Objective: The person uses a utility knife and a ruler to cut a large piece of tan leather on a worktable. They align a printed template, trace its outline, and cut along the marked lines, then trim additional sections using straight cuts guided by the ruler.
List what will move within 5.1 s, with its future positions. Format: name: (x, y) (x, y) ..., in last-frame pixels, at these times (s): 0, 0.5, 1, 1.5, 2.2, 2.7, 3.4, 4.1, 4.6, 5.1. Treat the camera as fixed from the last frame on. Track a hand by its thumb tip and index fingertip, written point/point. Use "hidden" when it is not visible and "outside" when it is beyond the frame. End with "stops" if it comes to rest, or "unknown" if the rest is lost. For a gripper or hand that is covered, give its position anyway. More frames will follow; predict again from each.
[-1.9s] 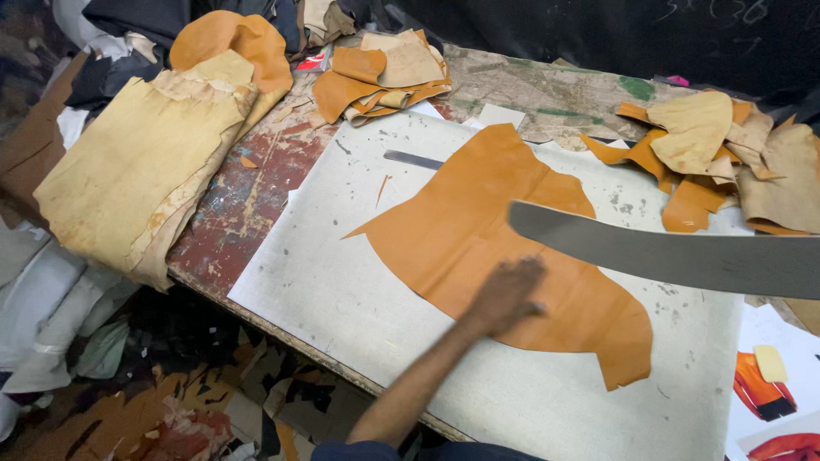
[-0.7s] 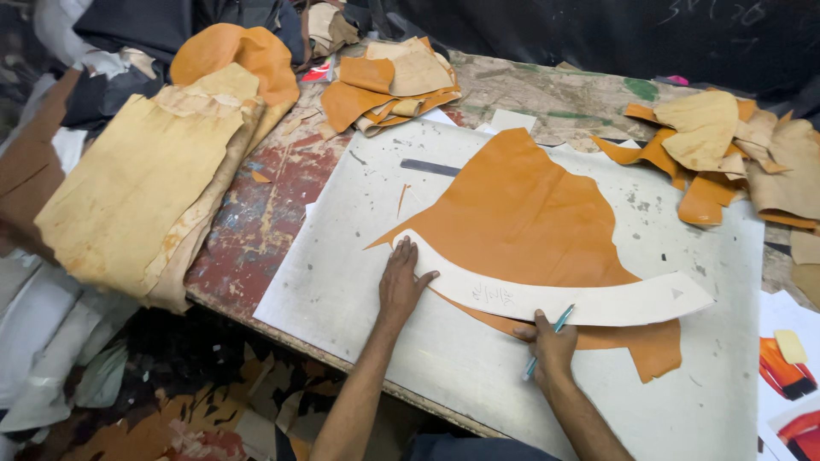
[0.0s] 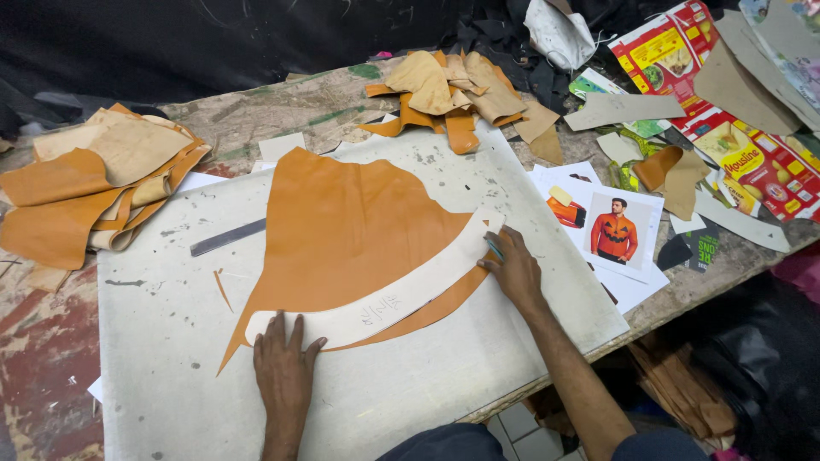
curved white cardboard template: (395, 302) (394, 311) (385, 318) (380, 313) (384, 317) (384, 314) (388, 315) (402, 308) stops
teal utility knife: (495, 248) (494, 281) (482, 279) (479, 265) (480, 257) (484, 257) (487, 251) (508, 253) (523, 252) (539, 241)
left hand: (324, 339)/(297, 317) (309, 348)/(324, 324) (296, 363)/(309, 338) (273, 363)/(280, 338) (212, 356)/(210, 363) (208, 353)/(203, 343) (229, 353)/(234, 341) (264, 338)/(262, 317) stops
right hand: (482, 261)/(494, 232) (485, 290)/(495, 260) (470, 285)/(481, 266) (462, 283)/(483, 259) (464, 282)/(484, 253) (470, 280)/(490, 251) (473, 279)/(483, 242) (494, 274)/(506, 237) (500, 274)/(533, 226) (533, 251)/(534, 225)

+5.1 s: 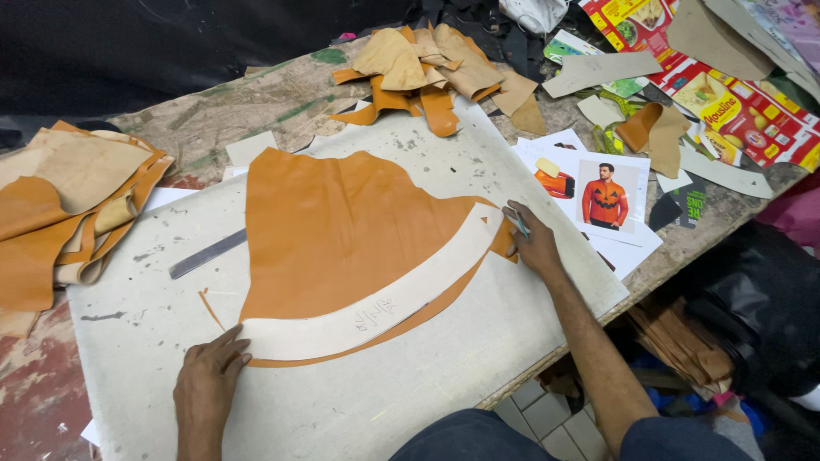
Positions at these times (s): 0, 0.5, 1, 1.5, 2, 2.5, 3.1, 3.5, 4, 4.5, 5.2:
teal utility knife: (518, 222) (524, 222) (508, 226) (498, 211) (504, 210) (493, 214) (515, 224) (514, 225) (490, 242) (484, 242) (319, 392)
left hand: (247, 361)/(244, 342) (241, 359)/(246, 338) (300, 349)/(256, 352) (320, 339)/(238, 328) (331, 340)/(255, 326) (331, 339)/(255, 325) (333, 346)/(260, 327) (334, 343)/(260, 323) (331, 343)/(272, 314) (288, 336)/(341, 315) (338, 343)/(349, 324)
right hand: (513, 232)/(512, 206) (508, 232)/(526, 235) (499, 230)/(513, 235) (490, 213)/(499, 214) (502, 214)/(508, 211) (508, 222)/(494, 208) (504, 228)/(502, 215) (504, 231)/(504, 218) (505, 240)/(498, 232) (499, 242)/(487, 230) (339, 402)/(319, 384)

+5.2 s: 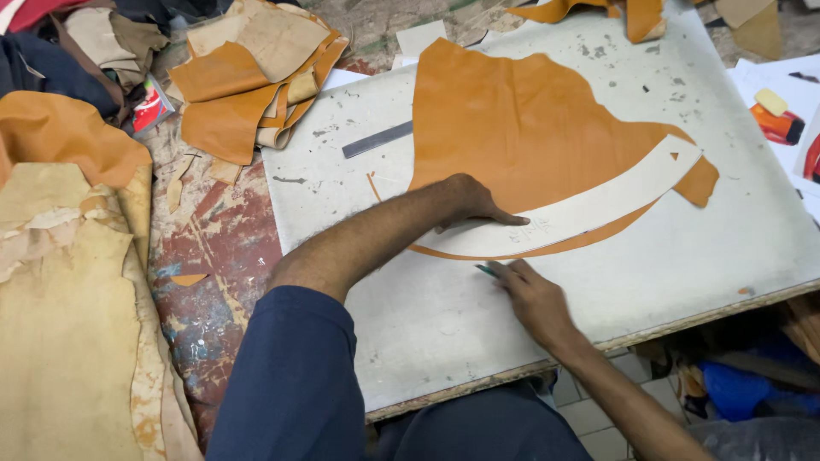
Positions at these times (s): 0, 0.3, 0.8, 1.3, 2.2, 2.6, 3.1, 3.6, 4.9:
teal utility knife: (491, 271) (463, 265) (464, 272) (467, 259) (637, 226) (695, 186) (727, 120) (810, 223) (626, 268)
tan leather offcut: hidden hidden hidden hidden hidden hidden (686, 192) (744, 192) hidden
left hand: (506, 234)/(509, 220) (519, 235)/(494, 219) (525, 237)/(506, 217) (518, 238)/(491, 220) (469, 219)/(523, 233) (466, 216)/(522, 230) (465, 211)/(523, 226) (471, 218)/(521, 230) (447, 247)/(450, 223)
right hand: (508, 285)/(493, 265) (416, 246)/(414, 233) (420, 259)/(414, 252) (448, 264)/(435, 250) (609, 246)/(590, 237) (670, 216)/(647, 210) (712, 161)/(690, 162) (748, 232)/(746, 227) (617, 272)/(624, 253)

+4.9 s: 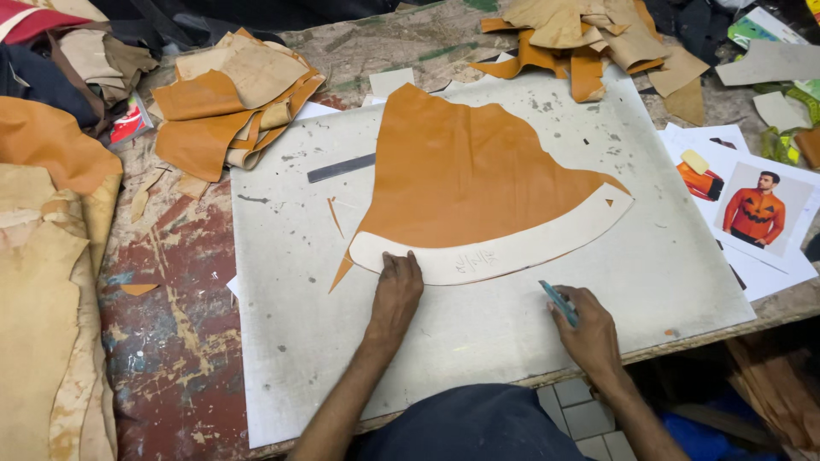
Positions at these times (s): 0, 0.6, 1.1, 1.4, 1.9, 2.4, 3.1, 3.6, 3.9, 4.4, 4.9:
curved white cardboard template: (500, 255) (483, 257) (456, 259) (456, 259) (449, 264) (495, 253) (505, 248) (503, 246) (500, 245) stops
teal utility knife: (560, 303) (383, 240) (352, 217) (361, 208) (423, 234) (614, 227) (620, 220) (619, 217) (618, 219) (604, 215) (608, 214)
left hand: (402, 277)/(406, 254) (412, 280)/(383, 251) (412, 278)/(373, 247) (416, 280)/(369, 247) (412, 280)/(364, 246) (420, 272)/(388, 245) (433, 274)/(386, 248) (432, 273)/(385, 248) (431, 270)/(384, 245) (416, 275)/(399, 261) (416, 270)/(398, 254)
right hand: (552, 307)/(558, 290) (394, 240)/(381, 235) (349, 240)/(340, 242) (362, 237)/(344, 236) (431, 239)/(417, 228) (603, 231)/(608, 214) (605, 227)/(617, 206) (605, 224)/(618, 202) (609, 223)/(621, 202) (589, 228)/(602, 202) (594, 227)/(607, 203)

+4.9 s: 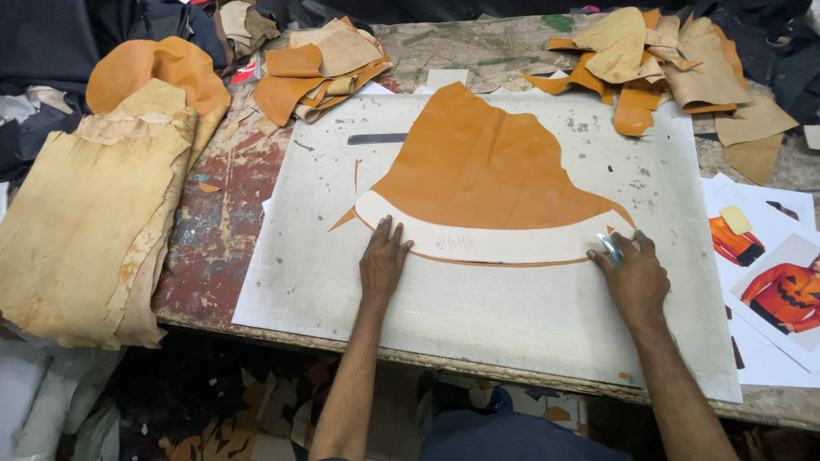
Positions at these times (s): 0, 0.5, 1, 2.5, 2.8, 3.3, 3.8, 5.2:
teal utility knife: (609, 247) (608, 249) (606, 249) (633, 215) (635, 218) (676, 266) (611, 264) (456, 223)
left hand: (409, 244)/(398, 226) (432, 244)/(390, 218) (456, 241)/(388, 211) (464, 241)/(398, 210) (465, 243)/(399, 211) (463, 242)/(398, 211) (459, 237)/(399, 207) (420, 242)/(382, 209)
right hand: (588, 256)/(614, 238) (588, 257)/(612, 236) (585, 256)/(610, 237) (637, 224)/(638, 213) (645, 232)/(635, 214) (690, 282)/(683, 264) (600, 261)/(617, 248) (458, 230)/(457, 216)

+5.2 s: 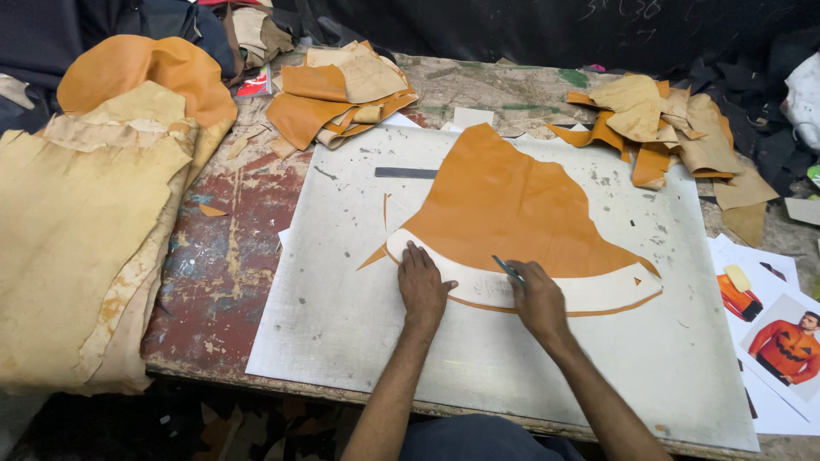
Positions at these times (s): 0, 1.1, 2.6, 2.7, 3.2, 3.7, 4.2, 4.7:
curved white cardboard template: (510, 291) (510, 291) (510, 291) (510, 291) (510, 291) (510, 291) (525, 295) (526, 245)
teal utility knife: (510, 271) (430, 249) (472, 271) (477, 273) (531, 288) (633, 282) (698, 254) (763, 296)
curved tan leather strip: hidden hidden hidden hidden hidden hidden (536, 314) (562, 313)
left hand: (457, 285)/(418, 248) (452, 285)/(412, 241) (469, 303)/(409, 243) (469, 301)/(410, 241) (458, 304)/(403, 244) (458, 305)/(403, 245) (491, 311)/(497, 268) (520, 233)/(515, 224)
right hand: (512, 279)/(512, 264) (433, 258)/(427, 241) (476, 282)/(464, 264) (484, 285)/(472, 269) (547, 297)/(524, 279) (651, 291)/(622, 279) (717, 273)/(700, 241) (678, 312)/(697, 305)

